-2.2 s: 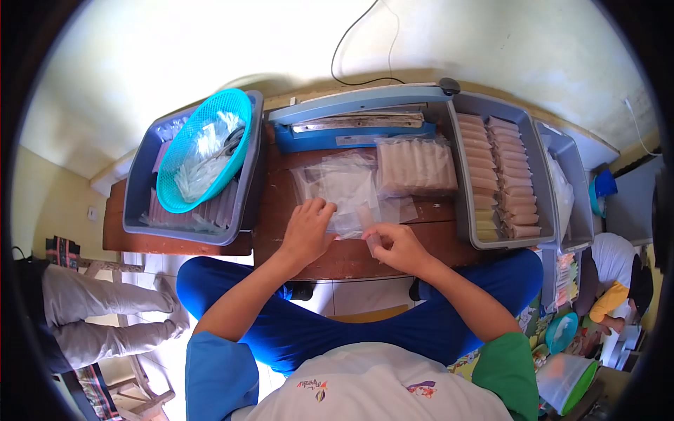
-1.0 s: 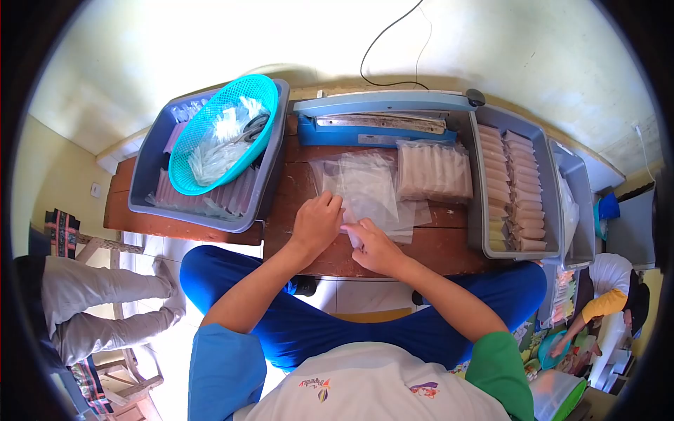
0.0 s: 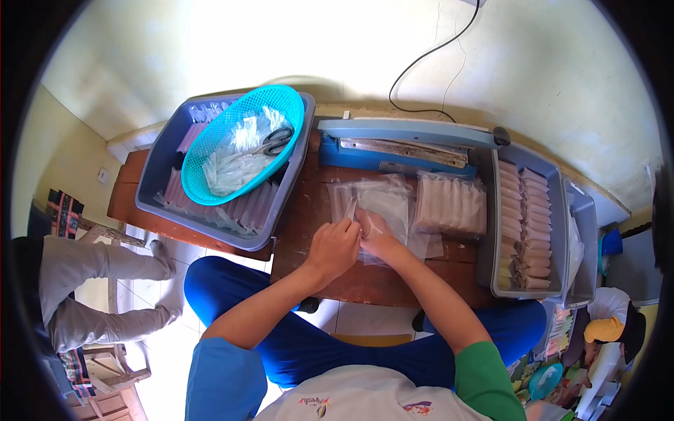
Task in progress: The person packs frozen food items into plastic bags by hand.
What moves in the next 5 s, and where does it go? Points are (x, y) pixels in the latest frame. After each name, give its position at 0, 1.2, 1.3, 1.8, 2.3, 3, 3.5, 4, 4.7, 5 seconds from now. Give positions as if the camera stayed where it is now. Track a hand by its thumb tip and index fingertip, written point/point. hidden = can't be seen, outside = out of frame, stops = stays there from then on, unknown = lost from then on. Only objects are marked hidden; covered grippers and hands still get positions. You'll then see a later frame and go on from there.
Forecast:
pale pink ice pop: (510, 241) hidden hidden hidden hidden (520, 220) (441, 242) (409, 249) (378, 287) (374, 283)
left hand: (357, 237)/(355, 234) (471, 257)/(472, 246) (489, 253)/(491, 243) (501, 242)/(501, 241) (501, 245)/(501, 240) (504, 241)/(503, 219) (430, 268)/(429, 238) (378, 256)/(382, 238) (345, 251)/(358, 239) (356, 240)/(355, 235)
right hand: (354, 229)/(355, 215) (489, 256)/(490, 253) (507, 252)/(507, 249) (508, 250)/(508, 246) (517, 248)/(512, 246) (519, 232)/(522, 213) (431, 270)/(438, 233) (399, 278)/(401, 243) (383, 314)/(369, 285) (378, 309)/(365, 281)

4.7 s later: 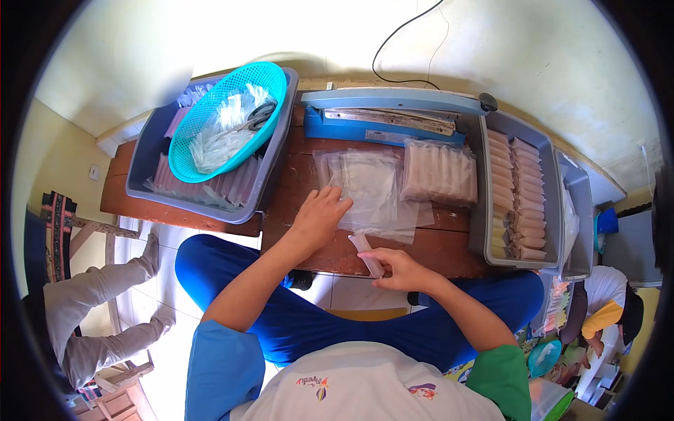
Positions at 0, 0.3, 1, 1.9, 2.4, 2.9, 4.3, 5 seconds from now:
pale pink ice pop: (368, 256) (363, 252) (353, 201) (346, 181) (338, 175) stops
left hand: (333, 221)/(345, 208) (343, 209)/(342, 204) (348, 207)/(344, 203) (349, 207)/(346, 203) (350, 209)/(348, 203) (353, 213)/(348, 208) (492, 220)/(491, 218) (499, 197)/(497, 198)
right hand: (375, 285)/(358, 255) (369, 279)/(354, 250) (346, 213)/(347, 188) (350, 199)/(350, 181) (350, 193)/(349, 167) (358, 207)/(359, 178) (505, 230)/(502, 224) (507, 202)/(505, 196)

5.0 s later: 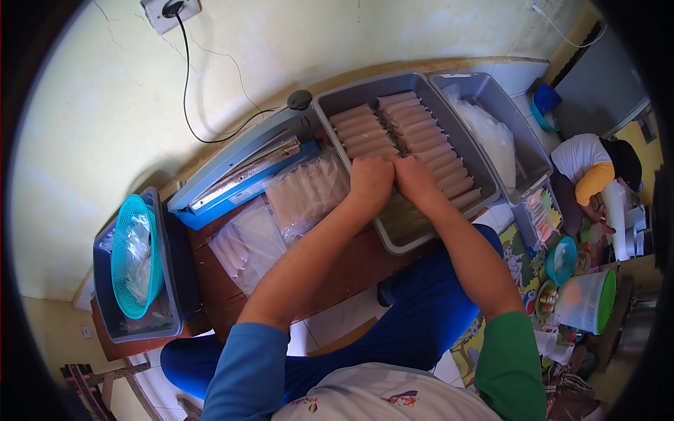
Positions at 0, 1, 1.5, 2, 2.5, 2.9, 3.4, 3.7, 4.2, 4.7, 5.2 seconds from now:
pale pink ice pop: hidden (342, 177) (286, 244) (284, 301) (289, 288) (273, 265) (256, 244) (249, 243) (239, 244) stops
left hand: (381, 175)/(381, 176) (325, 199)/(321, 191) (279, 273)/(274, 260) (258, 284)/(245, 262) (255, 272)/(250, 268) (249, 271)/(243, 270) stops
right hand: (397, 171)/(392, 167) (349, 187)/(347, 163) (283, 258)/(278, 251) (294, 315)/(292, 309) (296, 307)/(292, 298) (268, 277)/(266, 262) (258, 256)/(256, 238) (261, 259)/(254, 237) (255, 259)/(246, 239) (258, 259)/(246, 236) (262, 259)/(255, 239)

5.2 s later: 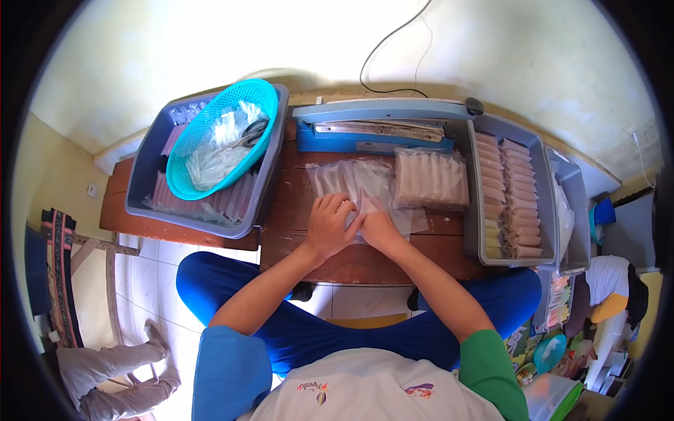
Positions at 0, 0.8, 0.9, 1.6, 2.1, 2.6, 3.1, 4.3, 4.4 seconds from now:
pale pink ice pop: hidden (502, 209) (502, 209) (498, 210) (500, 207) (511, 184) (411, 216) (364, 239) (363, 229)
left hand: (359, 215)/(354, 210) (483, 207)/(485, 201) (493, 207)/(496, 201) (484, 205)/(483, 203) (481, 216)/(483, 204) (508, 201)/(507, 188) (409, 225)/(410, 200) (353, 205)/(355, 203) (352, 206)/(355, 203)
right hand: (360, 211)/(362, 190) (505, 203)/(507, 202) (507, 207)/(508, 206) (500, 211)/(503, 209) (503, 210)/(511, 204) (518, 187)/(519, 183) (422, 241)/(426, 223) (367, 258)/(362, 245) (364, 251)/(360, 236)

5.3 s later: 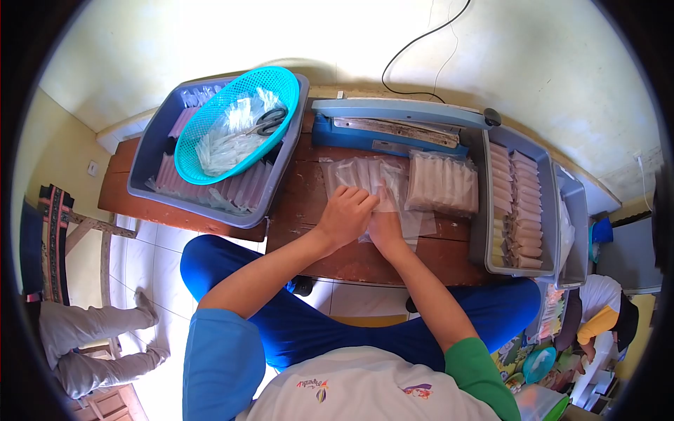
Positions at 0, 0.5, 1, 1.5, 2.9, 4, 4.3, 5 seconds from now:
left hand: (370, 207)/(374, 203) (368, 211)/(374, 206) (370, 212)/(374, 209) (390, 227)/(389, 220) (494, 214)/(494, 212) (496, 205)/(493, 205) (495, 207)/(494, 206) (499, 205)/(505, 197)
right hand: (370, 204)/(378, 181) (366, 205)/(376, 182) (366, 205)/(381, 178) (398, 233)/(397, 221) (511, 222)/(510, 220) (507, 211)/(509, 212) (507, 205)/(507, 211) (519, 200)/(520, 200)

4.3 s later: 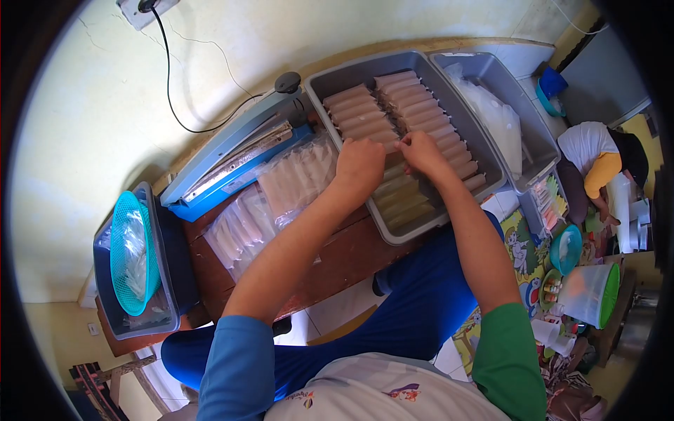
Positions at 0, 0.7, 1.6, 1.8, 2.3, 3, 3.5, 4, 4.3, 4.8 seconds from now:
clear plastic bag: (242, 230) (242, 230) (242, 230) (242, 230) (249, 235) (252, 231) (253, 232) (256, 229) stops
pale pink ice pop: (392, 157) (386, 147) (302, 200) (283, 236) (283, 260) (261, 266) (266, 255) (268, 245) (258, 243) (254, 224)
left hand: (372, 162)/(371, 161) (374, 157)/(375, 144) (305, 225)/(294, 206) (287, 258)/(272, 241) (252, 267)/(245, 259) (243, 252)/(239, 252) (249, 253)/(245, 252) stops
right hand: (395, 145)/(401, 150) (398, 134)/(401, 130) (317, 188)/(317, 174) (283, 251)/(279, 234) (286, 273)/(280, 258) (266, 275)/(260, 266) (261, 251)/(264, 246) (272, 256)/(277, 246) (270, 256)/(265, 242) (271, 239)/(258, 213)

